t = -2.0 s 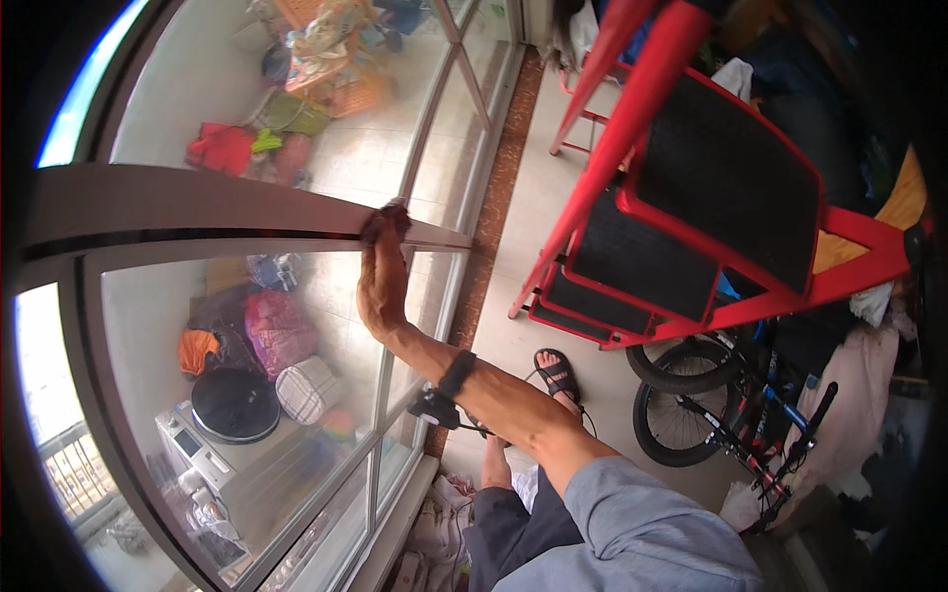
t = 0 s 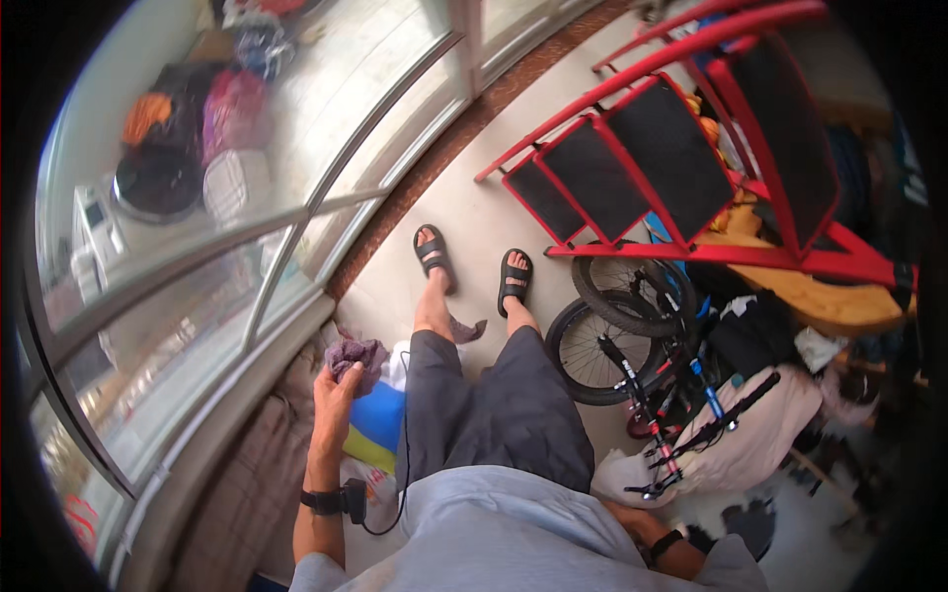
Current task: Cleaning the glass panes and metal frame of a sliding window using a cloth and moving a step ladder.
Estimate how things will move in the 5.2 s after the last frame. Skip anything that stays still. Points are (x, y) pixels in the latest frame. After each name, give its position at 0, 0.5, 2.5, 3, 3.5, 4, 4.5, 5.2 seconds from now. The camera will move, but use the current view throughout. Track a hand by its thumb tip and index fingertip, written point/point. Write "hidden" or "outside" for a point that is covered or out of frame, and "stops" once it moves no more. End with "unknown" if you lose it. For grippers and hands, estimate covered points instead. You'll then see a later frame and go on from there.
purple cloth: (355, 360) (375, 408) (483, 105) (452, 112) (432, 136) (401, 175) (360, 196) (487, 37)
left hand: (356, 367)/(360, 356) (380, 409)/(378, 397) (309, 277)/(308, 274) (298, 279)/(298, 278) (321, 248)/(314, 238) (337, 219)/(330, 213) (338, 211)/(336, 209) (335, 205)/(336, 211)
right hand: (578, 513)/(570, 520) (628, 451)/(626, 448) (486, 99)/(478, 96) (442, 118)/(446, 112) (418, 151)/(421, 143) (396, 174)/(394, 173) (358, 190)/(356, 190) (480, 36)/(492, 33)

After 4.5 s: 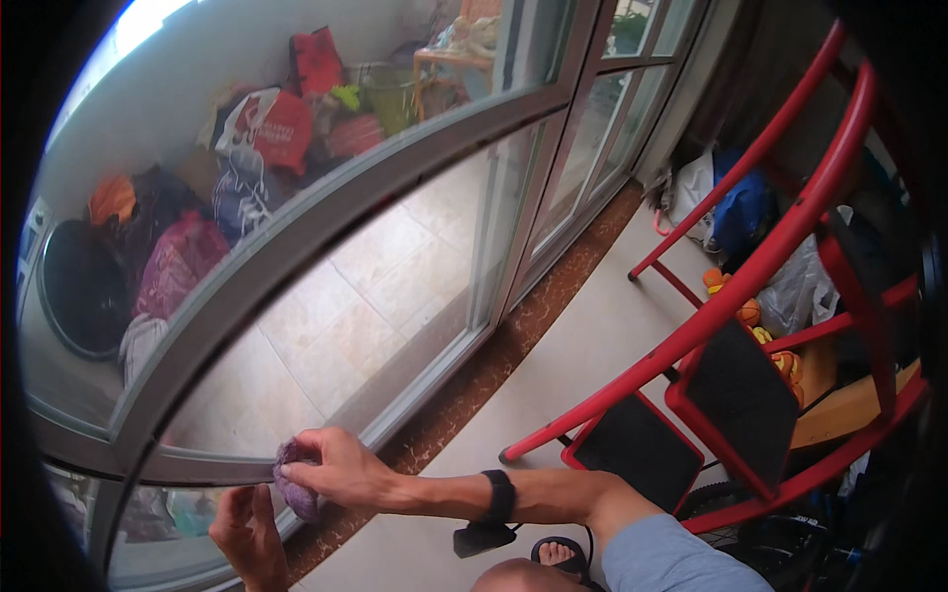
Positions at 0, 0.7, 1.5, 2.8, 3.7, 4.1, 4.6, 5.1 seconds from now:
purple cloth: (298, 477) (549, 189) outside (530, 298) (327, 386) hidden (395, 173) (167, 530)
left hand: (255, 490)/(254, 485) (250, 477)/(256, 488) (267, 467)/(267, 477) (259, 477)/(258, 475) (266, 544)/(262, 531) (259, 556)/(254, 539) (255, 562)/(254, 550) (185, 566)/(182, 509)
right hand: (294, 462)/(293, 461) (538, 187)/(556, 180) outside (524, 285)/(519, 287) (328, 401)/(346, 322) unknown

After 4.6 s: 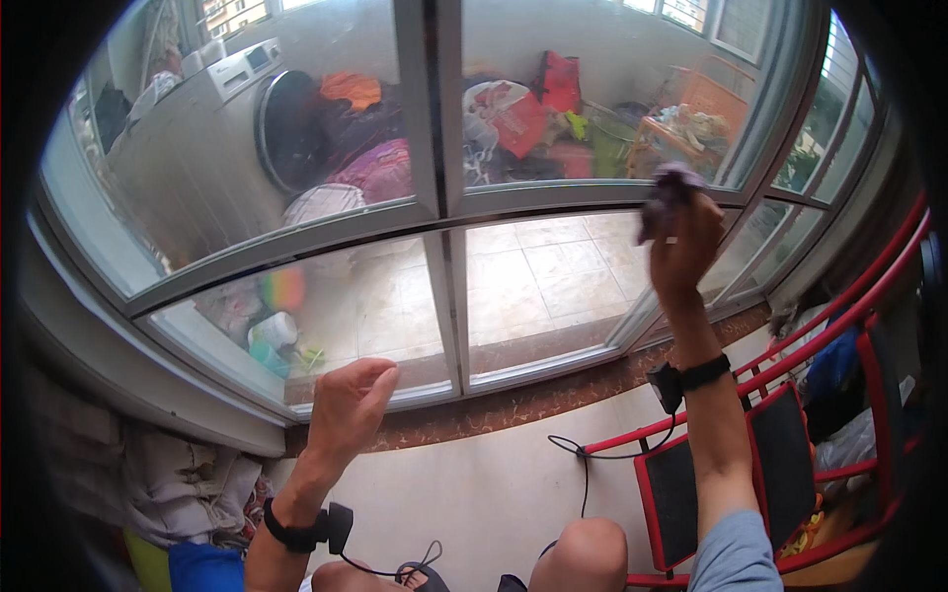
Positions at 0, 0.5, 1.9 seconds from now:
purple cloth: (667, 200) (391, 288) (137, 305)
metal-framed sliding glass panel: (443, 215) (443, 215) (505, 189)
left hand: (402, 373)/(400, 369) (389, 314)/(412, 288) (133, 291)/(124, 290)
right hand: (655, 204)/(671, 183) (421, 329)/(410, 270) (500, 216)/(485, 203)

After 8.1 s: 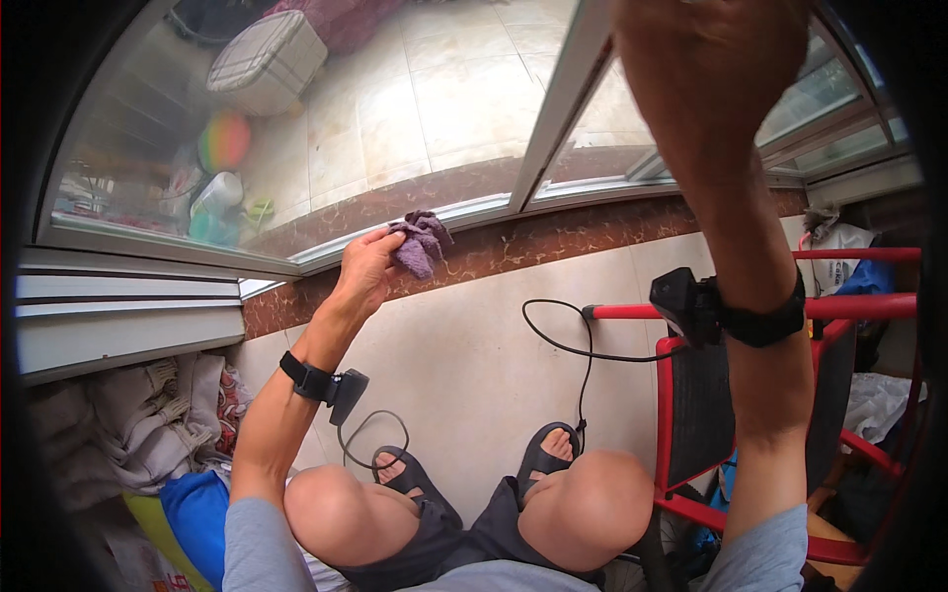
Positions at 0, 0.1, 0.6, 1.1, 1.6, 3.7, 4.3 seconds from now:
purple cloth: (421, 241) (415, 245) (484, 273) (497, 223) (549, 211) hidden hidden
red step ladder: (822, 392) (822, 392) (822, 392) (822, 392) (822, 392) (822, 392) (896, 404)
metal-framed sliding glass panel: (590, 44) (563, 53) outside stops
left hand: (400, 233)/(409, 229) (400, 233)/(409, 229) (460, 256)/(468, 248) (468, 187)/(453, 176) (471, 144)/(449, 155) unknown

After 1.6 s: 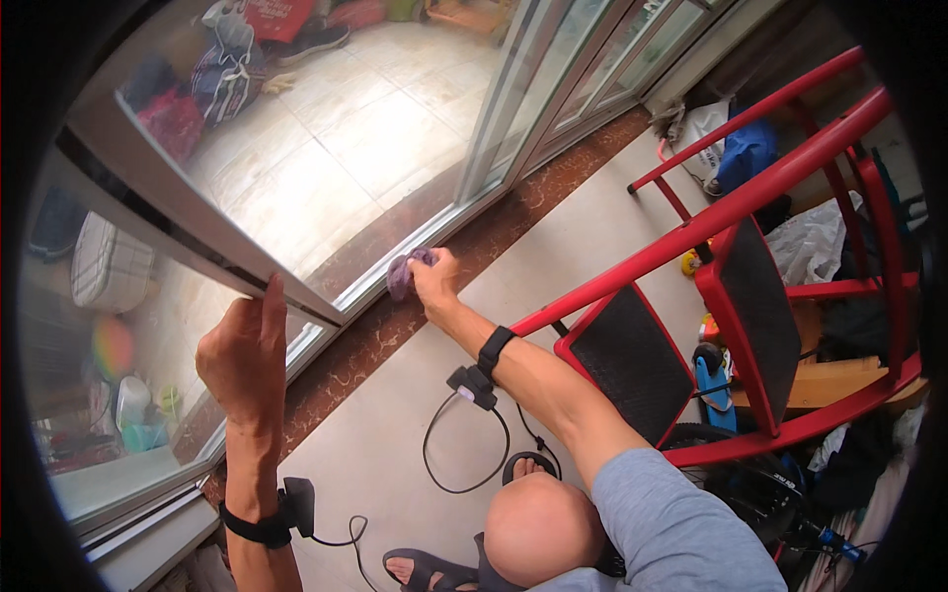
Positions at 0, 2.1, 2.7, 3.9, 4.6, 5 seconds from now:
purple cloth: (406, 272) hidden hidden hidden (832, 99) (869, 131)
red step ladder: (718, 318) (718, 318) (730, 272) (680, 260) (650, 206) (658, 159)

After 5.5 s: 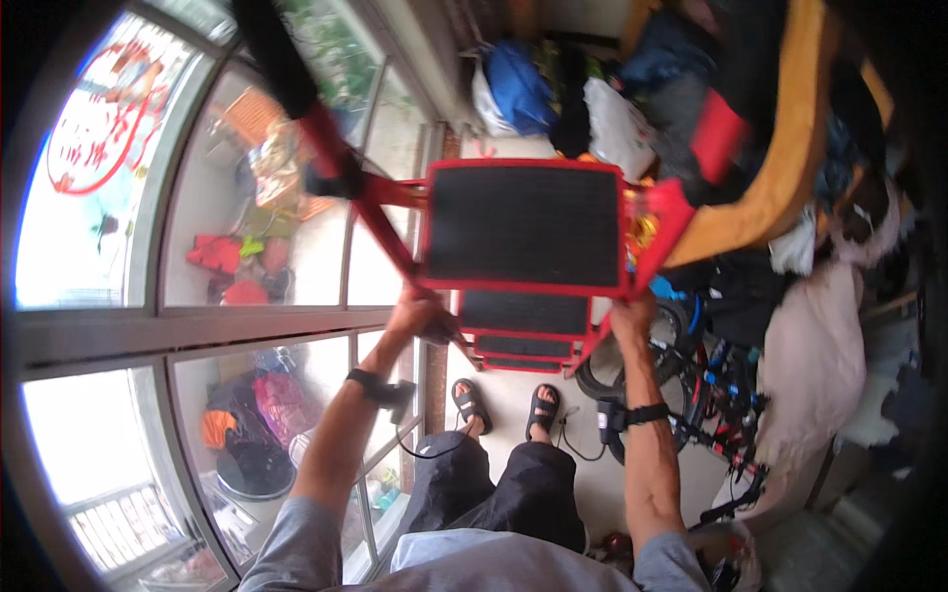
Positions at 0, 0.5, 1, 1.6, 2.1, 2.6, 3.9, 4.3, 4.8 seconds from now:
purple cloth: (438, 326) (464, 336) (460, 323) (376, 450) (376, 476) hidden hidden hidden hidden
red step ladder: (524, 259) (553, 266) (545, 279) (419, 392) (418, 403) (411, 468) (428, 471) stops
left hand: (448, 296)/(447, 292) (462, 303)/(456, 289) (436, 300)/(435, 296) (362, 423)/(361, 415) (362, 467)/(360, 454) (378, 578)/(366, 563) (522, 556)/(521, 554) (541, 506)/(541, 505) (542, 464)/(546, 467)
right hand: (621, 291)/(623, 279) (637, 294)/(651, 275) (615, 292)/(619, 278) (506, 440)/(511, 437) (489, 457)/(495, 450) (487, 522)/(479, 510) (496, 319)/(490, 320) (446, 333)/(443, 333) (449, 385)/(439, 398)

